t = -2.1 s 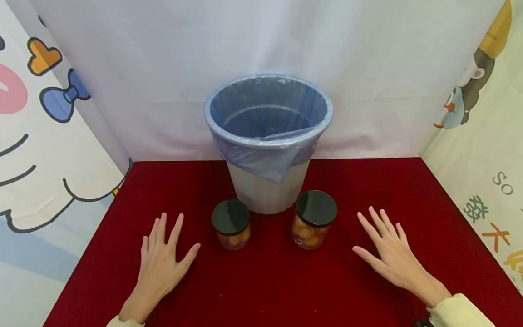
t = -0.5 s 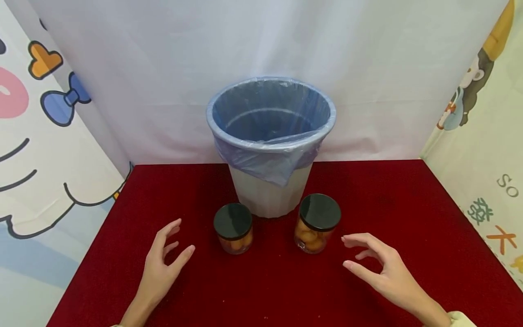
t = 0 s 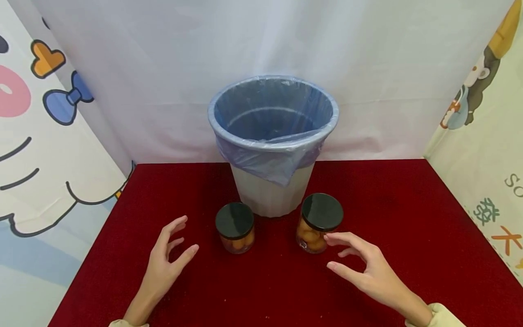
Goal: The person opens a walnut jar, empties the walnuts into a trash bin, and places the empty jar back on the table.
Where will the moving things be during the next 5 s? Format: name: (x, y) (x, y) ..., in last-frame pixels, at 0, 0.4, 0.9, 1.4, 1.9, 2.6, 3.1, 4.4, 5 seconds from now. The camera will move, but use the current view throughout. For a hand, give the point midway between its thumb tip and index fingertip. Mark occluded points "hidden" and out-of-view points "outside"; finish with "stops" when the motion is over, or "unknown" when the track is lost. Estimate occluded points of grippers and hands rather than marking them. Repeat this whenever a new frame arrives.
clear plastic walnut jar: (237, 235) (237, 235) (237, 235) (237, 235) (237, 235) (237, 235) (237, 235) (242, 239) (246, 241)
black round jar lid: (235, 220) (235, 220) (235, 220) (235, 220) (235, 220) (235, 220) (234, 220) (219, 234) (223, 235)
left hand: (193, 226) (196, 224) (199, 221) (198, 219) (202, 217) (211, 213) (217, 211) (231, 229) (234, 229)
right hand: (321, 245) (304, 242) (285, 240) (267, 234) (255, 230) (241, 226) (235, 225) (233, 234) (238, 236)

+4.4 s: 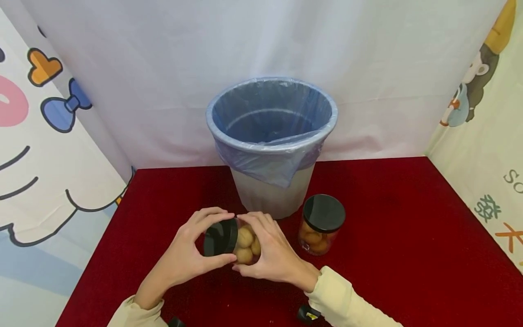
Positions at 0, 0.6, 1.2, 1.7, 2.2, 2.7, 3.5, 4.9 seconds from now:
clear plastic walnut jar: (243, 243) (247, 244) (245, 245) (247, 246) (248, 247) (247, 248) (245, 250) (244, 253)
black round jar lid: (220, 238) (223, 239) (222, 236) (222, 241) (223, 243) (221, 244) (219, 246) (217, 250)
left hand: (232, 232) (235, 233) (232, 223) (229, 233) (228, 246) (227, 244) (226, 233) (222, 252)
right hand: (234, 238) (239, 240) (238, 239) (239, 242) (239, 243) (237, 244) (237, 244) (235, 248)

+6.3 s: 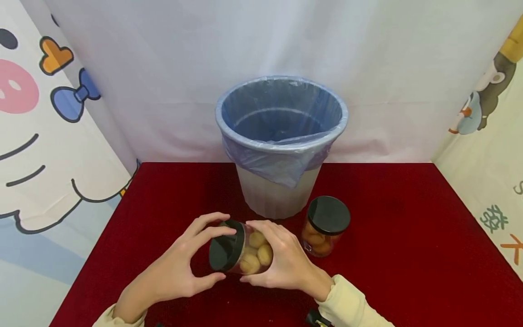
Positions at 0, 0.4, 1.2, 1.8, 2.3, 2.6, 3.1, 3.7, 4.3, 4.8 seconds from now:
left hand: (228, 249) (226, 255) (228, 247) (227, 239) (228, 256) (228, 257) (229, 257) (231, 248) (230, 247) (225, 260)

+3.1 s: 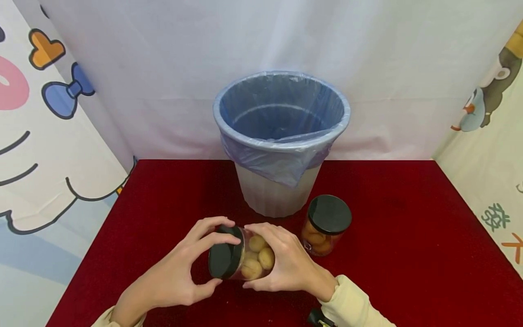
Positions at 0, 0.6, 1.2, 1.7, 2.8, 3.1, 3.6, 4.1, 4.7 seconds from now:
black round jar lid: (225, 253) (224, 257) (224, 258) (227, 255) (228, 254) (226, 255) (221, 256) (215, 256) (210, 254)
left hand: (228, 259) (230, 249) (229, 248) (224, 261) (231, 253) (231, 250) (226, 249) (221, 248) (217, 246)

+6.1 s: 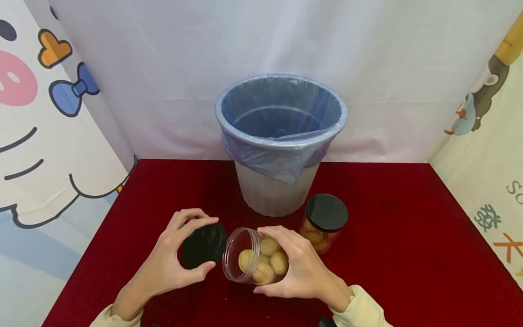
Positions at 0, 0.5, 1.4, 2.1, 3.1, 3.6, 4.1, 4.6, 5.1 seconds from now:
clear plastic walnut jar: (257, 258) (259, 258) (260, 258) (262, 259) (263, 261) (265, 261) (270, 260) (276, 252) (285, 244)
left hand: (216, 239) (214, 238) (210, 234) (209, 234) (207, 236) (209, 236) (212, 238) (210, 226) (208, 208)
right hand: (254, 254) (256, 254) (257, 255) (259, 255) (260, 256) (262, 257) (266, 256) (273, 249) (281, 242)

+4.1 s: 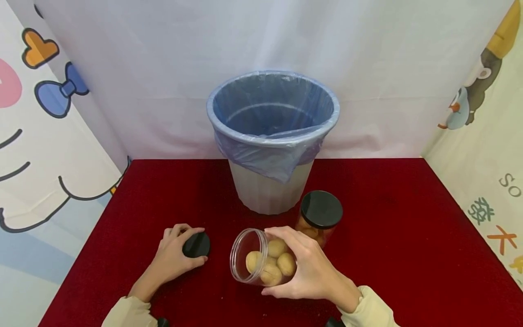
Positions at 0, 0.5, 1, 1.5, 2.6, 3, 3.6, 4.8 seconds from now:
clear plastic walnut jar: (264, 259) (270, 251) (279, 242) (289, 227) (312, 200) (321, 187) (336, 167) (360, 127)
left hand: (207, 238) (205, 226) (202, 208) (203, 191) (205, 167) (206, 158) (214, 141) (231, 139)
right hand: (260, 255) (267, 248) (275, 241) (286, 227) (305, 203) (316, 191) (330, 173) (353, 136)

